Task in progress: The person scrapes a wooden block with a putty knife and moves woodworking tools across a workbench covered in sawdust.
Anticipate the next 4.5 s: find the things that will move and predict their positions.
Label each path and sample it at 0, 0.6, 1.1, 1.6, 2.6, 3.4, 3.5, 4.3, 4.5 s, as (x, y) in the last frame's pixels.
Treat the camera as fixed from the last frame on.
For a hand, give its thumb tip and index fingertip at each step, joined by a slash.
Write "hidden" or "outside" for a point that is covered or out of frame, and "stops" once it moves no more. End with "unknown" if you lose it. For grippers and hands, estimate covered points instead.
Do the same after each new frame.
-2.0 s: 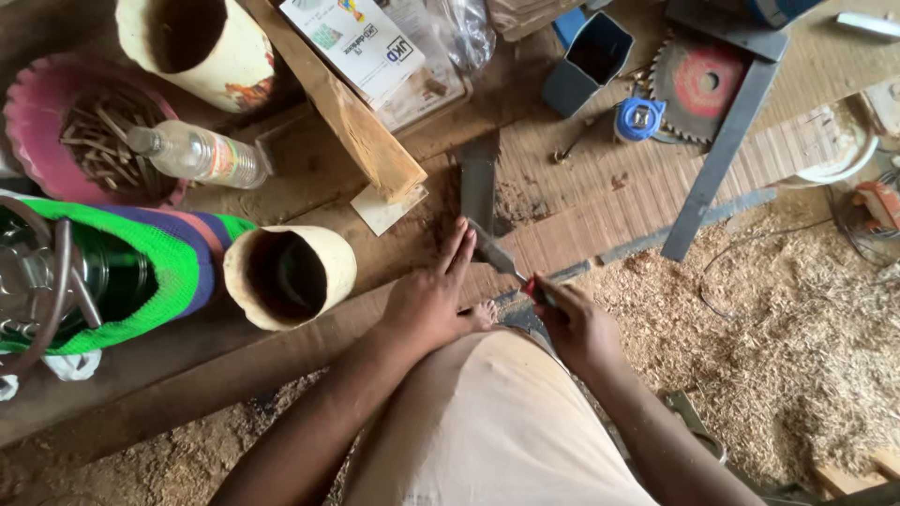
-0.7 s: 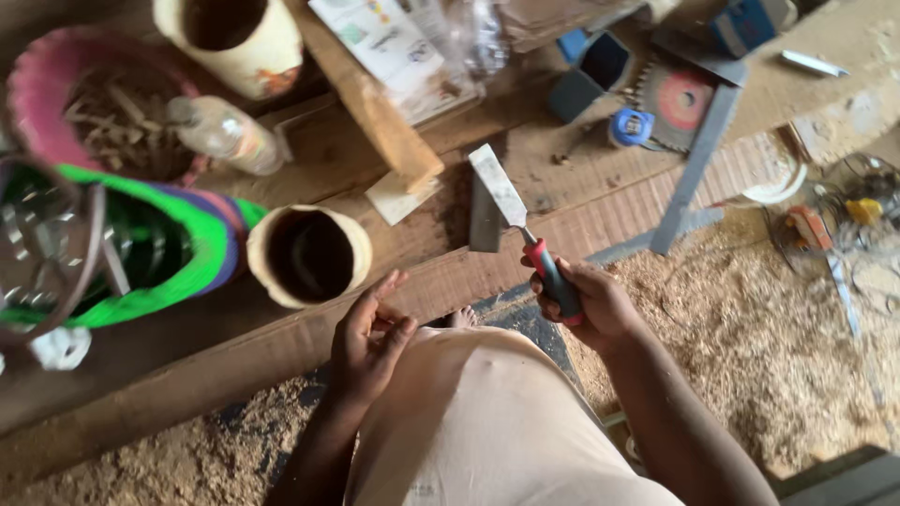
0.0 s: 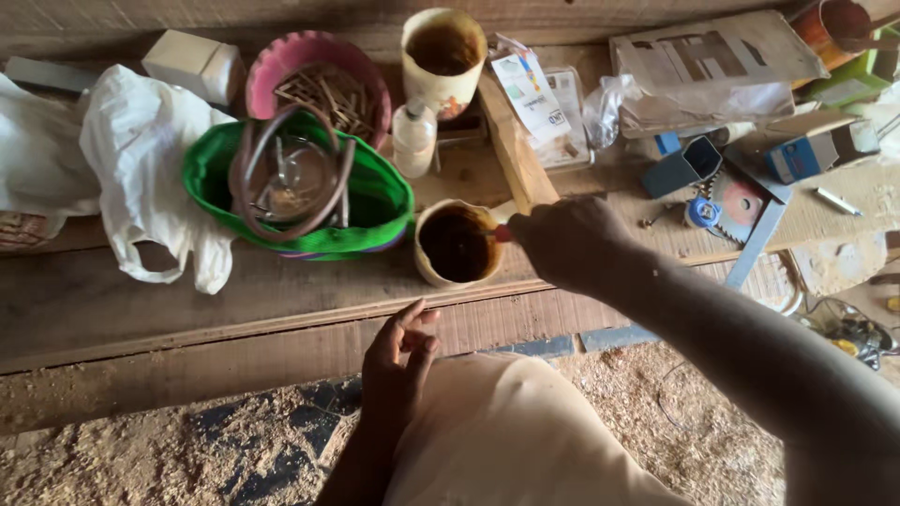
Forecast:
chisel with red and dark gray handle: (503, 233) (617, 231) (650, 311) (656, 286) (672, 273) (690, 279) (682, 274) (685, 272) (666, 298)
left hand: (432, 341)/(418, 302) (475, 328)/(473, 292) (598, 315)/(592, 276) (623, 320)/(611, 251) (633, 309)/(637, 241) (628, 311)/(649, 242) (625, 310)/(644, 244) (615, 301)/(637, 241) (612, 313)/(634, 248)
right hand: (527, 235)/(502, 233) (686, 252)/(677, 244) (676, 352)/(669, 336) (672, 315)/(659, 267) (635, 268)/(607, 245) (645, 267)/(638, 250) (638, 265)/(633, 261) (645, 261)/(639, 254) (630, 271)/(630, 262)

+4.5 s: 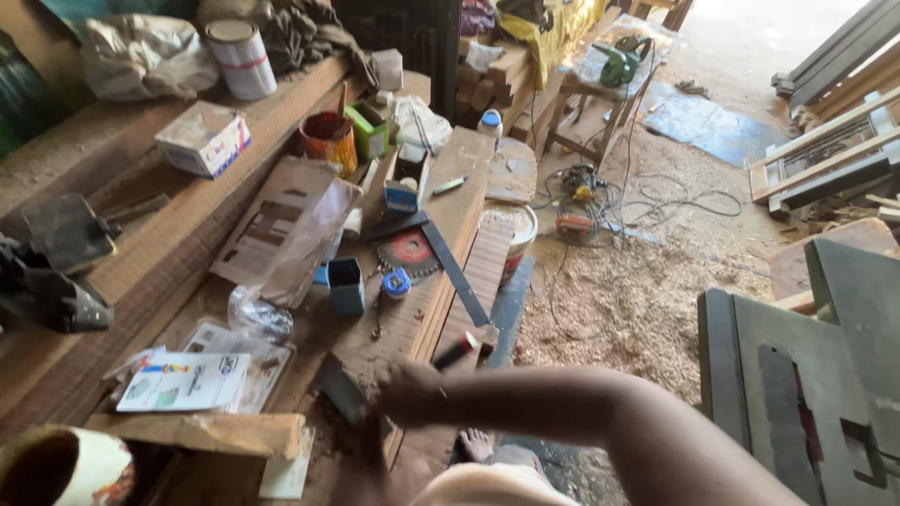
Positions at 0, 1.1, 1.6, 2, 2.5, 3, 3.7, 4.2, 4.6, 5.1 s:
chisel with red and dark gray handle: (426, 374) (426, 351) (422, 338) (429, 361) (425, 355) (414, 350) (403, 345) (420, 354) (405, 342) (397, 343)
left hand: (410, 441)/(359, 385) (421, 426)/(366, 370) (402, 400)/(371, 368) (423, 448)/(365, 388) (422, 440)/(368, 388) (407, 439)/(357, 390) (398, 412)/(345, 372) (400, 424)/(362, 378) (397, 401)/(353, 360) (396, 405)/(343, 361)
right hand: (383, 394)/(378, 384) (392, 381)/(380, 378) (381, 367)/(371, 365) (392, 390)/(376, 386) (389, 382)/(378, 375) (377, 384)/(363, 380) (369, 377)/(356, 371) (383, 383)/(374, 375) (373, 369)/(365, 362) (370, 374)/(351, 359)

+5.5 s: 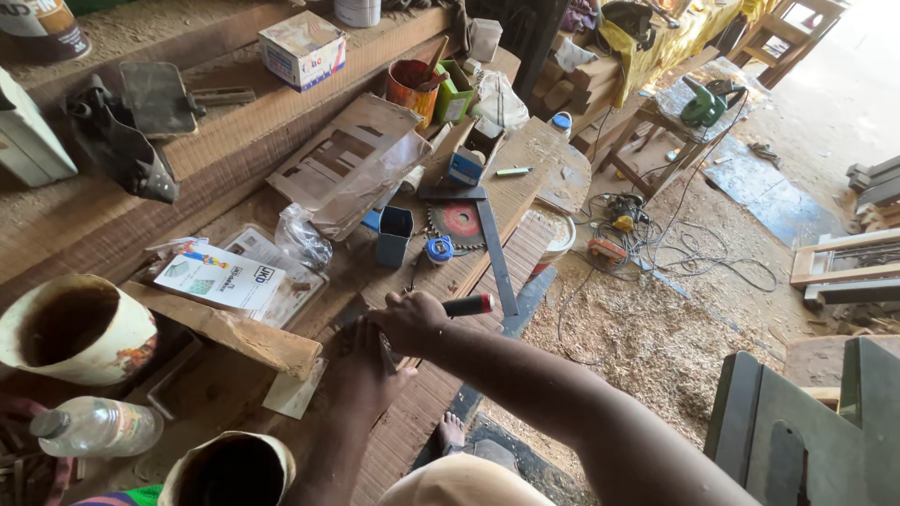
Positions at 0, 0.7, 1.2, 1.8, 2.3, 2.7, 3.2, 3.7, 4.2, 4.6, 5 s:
chisel with red and dark gray handle: (427, 311) (466, 353) (462, 349) (434, 316) (455, 317) (459, 332) (451, 347) (433, 369) (436, 366) (476, 375) (464, 355)
left hand: (413, 377)/(374, 321) (430, 422)/(396, 363) (438, 417)/(401, 355) (421, 386)/(387, 335) (424, 385)/(403, 343) (431, 397)/(395, 357) (427, 415)/(400, 380) (424, 440)/(382, 385) (413, 434)/(372, 392) outside/(344, 482) (392, 493)/(363, 460)
right hand: (391, 336)/(376, 321) (420, 372)/(401, 359) (415, 359)/(407, 351) (398, 347)/(390, 338) (413, 340)/(407, 340) (410, 351)/(404, 350) (413, 367)/(395, 362) (393, 395)/(387, 388) (393, 395)/(391, 384) (475, 364)/(460, 357) (444, 318)/(433, 330)

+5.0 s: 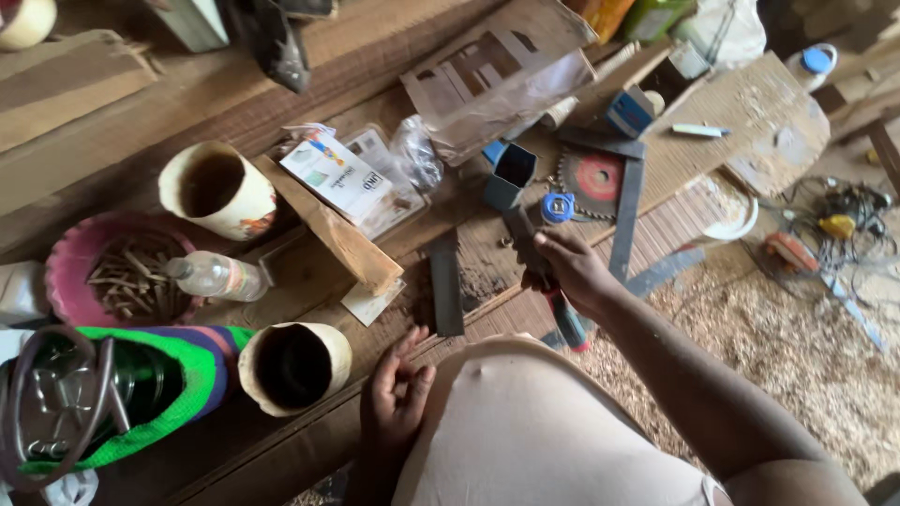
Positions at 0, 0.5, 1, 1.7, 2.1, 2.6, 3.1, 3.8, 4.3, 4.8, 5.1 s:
chisel with red and dark gray handle: (547, 281) (766, 264) (670, 439) (519, 314) (501, 318) (508, 323) (506, 330) (482, 353) (510, 332) (497, 305) (500, 345)
left hand: (430, 371)/(416, 332) (450, 346)/(453, 311) (519, 409)/(527, 357) (468, 372)/(440, 330) (458, 355)/(434, 294) (483, 386)/(448, 305) (480, 373)/(445, 297) (434, 398)/(415, 332) (462, 357)/(445, 297) (469, 343)/(441, 278) (477, 377)/(447, 308)
right hand: (543, 236)/(526, 243) (829, 224)/(793, 233) (705, 382)/(667, 369) (512, 321)/(504, 298) (477, 321)/(457, 304) (485, 328)/(455, 317) (487, 331)/(456, 310) (471, 361)/(444, 345) (495, 353)/(469, 305) (487, 314)/(452, 282) (491, 346)/(455, 306)

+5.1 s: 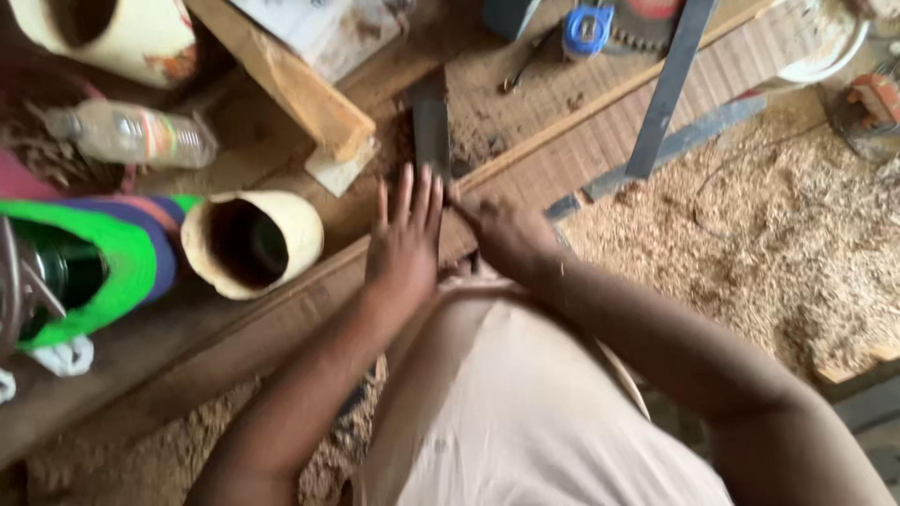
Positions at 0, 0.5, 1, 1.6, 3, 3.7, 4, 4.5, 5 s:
chisel with red and dark gray handle: (499, 229) (506, 200) (497, 178) (503, 255) (497, 195) (538, 214) (562, 184) (569, 208) (564, 160)
left hand: (469, 263)/(438, 181) (460, 222)/(447, 149) (469, 233)/(433, 141) (464, 291)/(437, 205) (446, 218)/(432, 141) (509, 263)/(477, 177) (505, 248)/(478, 162) (492, 262)/(481, 178) (473, 216)/(474, 146)
right hand: (489, 229)/(449, 179) (499, 201)/(463, 160) (498, 189)/(461, 144) (492, 258)/(457, 209) (487, 200)/(454, 150) (517, 194)/(486, 162) (495, 197)/(489, 165) (500, 181)/(488, 179) (497, 170)/(485, 161)

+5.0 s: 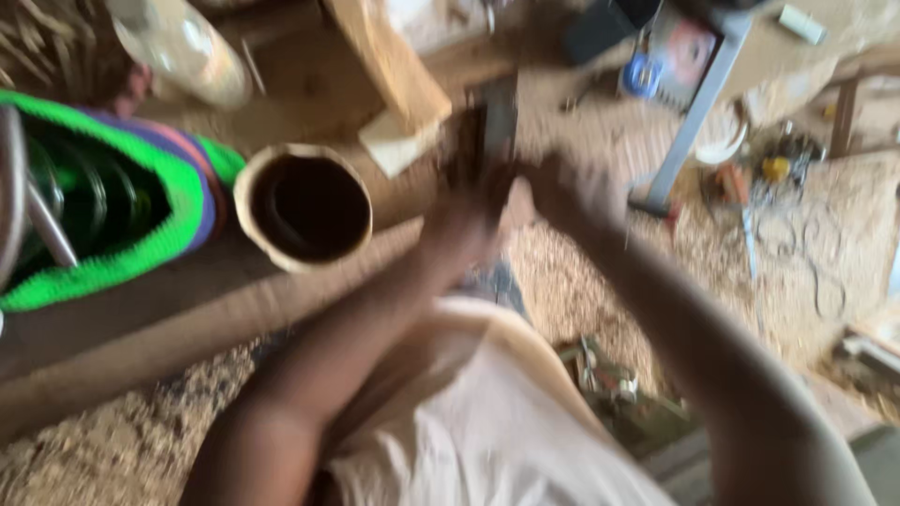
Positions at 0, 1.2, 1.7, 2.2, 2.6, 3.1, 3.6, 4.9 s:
chisel with red and dark gray handle: (591, 190) (588, 234) (596, 163) (606, 151) (601, 163) (587, 213) (581, 231) (602, 176)
left hand: (490, 225)/(519, 161) (496, 224)/(515, 161) (510, 215)/(516, 139) (511, 217)/(514, 122) (513, 225)/(513, 125) (499, 275)/(501, 185) (474, 274)/(494, 202) (511, 203)/(518, 127)
right hand: (526, 187)/(511, 177) (521, 207)/(526, 196) (524, 149)/(533, 147) (542, 136)/(530, 129) (529, 151)/(518, 139) (516, 186)/(514, 173) (516, 200)/(500, 183) (527, 145)/(526, 138)

